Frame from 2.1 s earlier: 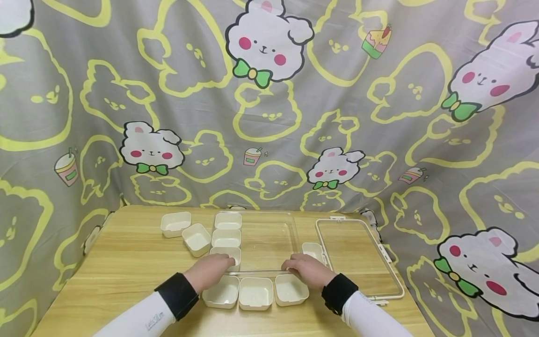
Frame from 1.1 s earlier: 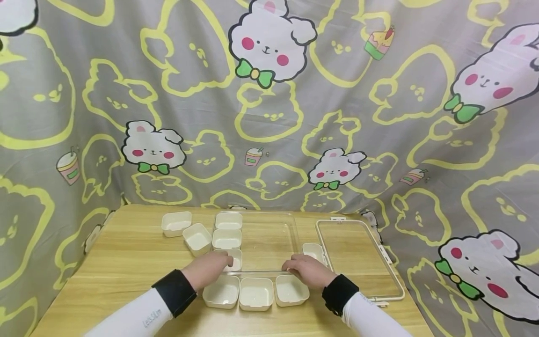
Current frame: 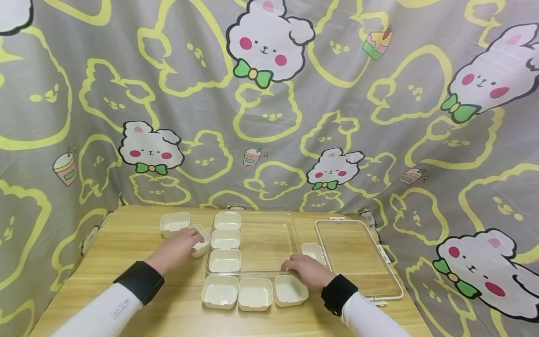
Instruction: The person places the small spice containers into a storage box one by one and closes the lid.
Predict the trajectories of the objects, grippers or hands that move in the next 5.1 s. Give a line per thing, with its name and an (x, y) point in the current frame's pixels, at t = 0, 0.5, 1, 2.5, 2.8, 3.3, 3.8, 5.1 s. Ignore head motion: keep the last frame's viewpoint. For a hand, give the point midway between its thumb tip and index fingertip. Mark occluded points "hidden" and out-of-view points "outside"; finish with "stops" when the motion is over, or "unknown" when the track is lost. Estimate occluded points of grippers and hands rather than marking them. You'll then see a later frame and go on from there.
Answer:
small cream spice container: (198, 239) (197, 239) (196, 239) (192, 243) (192, 244) (192, 241) (196, 232) (245, 217)
left hand: (197, 249) (189, 248) (189, 253) (190, 256) (189, 255) (194, 250) (200, 240) (250, 225)

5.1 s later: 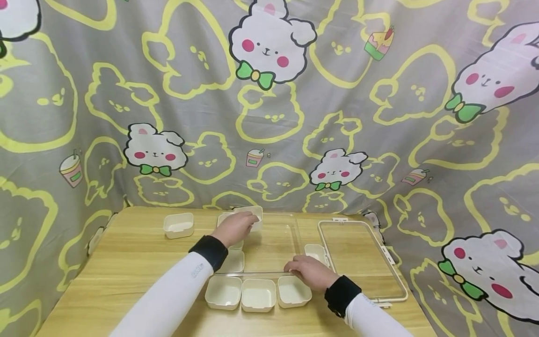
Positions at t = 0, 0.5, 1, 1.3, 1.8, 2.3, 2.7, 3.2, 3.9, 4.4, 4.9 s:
small cream spice container: (248, 218) (257, 221) (258, 224) (257, 228) (257, 231) (256, 230) stops
left hand: (253, 226) (260, 227) (262, 232) (259, 234) (256, 238) (255, 239) (256, 236) (255, 233) (251, 228) (232, 220) (207, 218)

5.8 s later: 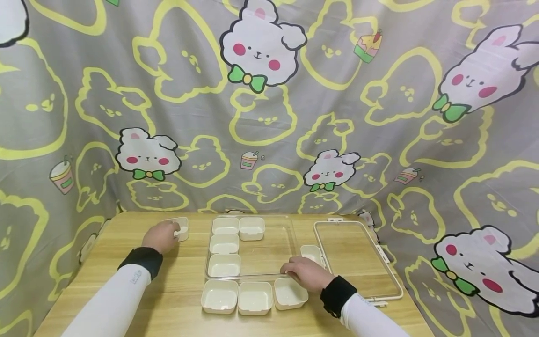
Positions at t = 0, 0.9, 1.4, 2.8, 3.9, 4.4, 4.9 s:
small cream spice container: (175, 229) (175, 230) (174, 231) (210, 221) (250, 231) (258, 239) (254, 246)
left hand: (175, 237) (172, 239) (171, 239) (208, 229) (251, 237) (259, 247) (254, 254)

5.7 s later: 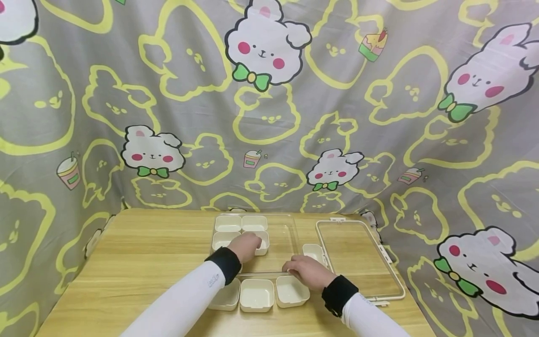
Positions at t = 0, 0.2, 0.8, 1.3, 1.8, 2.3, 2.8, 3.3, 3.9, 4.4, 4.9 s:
small cream spice container: (292, 291) (292, 291) (292, 291) (292, 291) (292, 291) (292, 291) (292, 291) (290, 291) (291, 288) (302, 257) (299, 226)
left hand: (254, 250) (253, 250) (228, 238) (209, 239) (210, 243) (210, 246) stops
right hand: (286, 275) (286, 275) (286, 275) (286, 275) (286, 275) (294, 271) (289, 299) (291, 308) (295, 301) (301, 267) (298, 234)

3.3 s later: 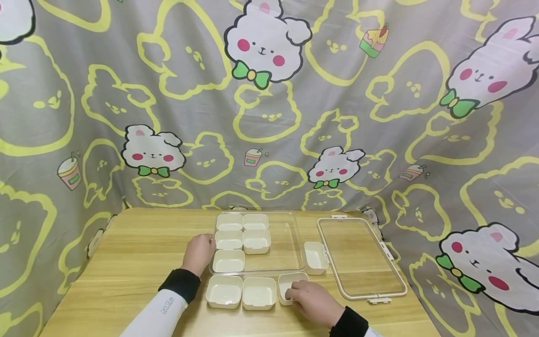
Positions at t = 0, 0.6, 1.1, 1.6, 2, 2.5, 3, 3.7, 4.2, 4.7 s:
small cream spice container: (292, 289) (294, 286) (304, 255) (300, 224) (291, 222) (284, 221) stops
right hand: (293, 305) (298, 299) (303, 265) (300, 232) (290, 227) (281, 225) (281, 230) stops

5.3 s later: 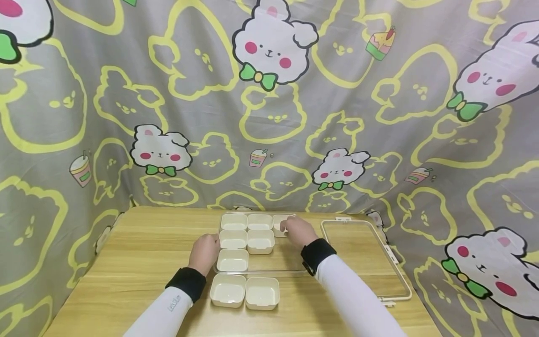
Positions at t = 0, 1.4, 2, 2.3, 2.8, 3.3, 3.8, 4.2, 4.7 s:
small cream spice container: (262, 293) (261, 291) (261, 293) (261, 293) (263, 288) (282, 257) (292, 241) stops
right hand: (284, 236) (254, 312) (256, 311) (257, 309) (260, 304) (278, 268) (289, 250) stops

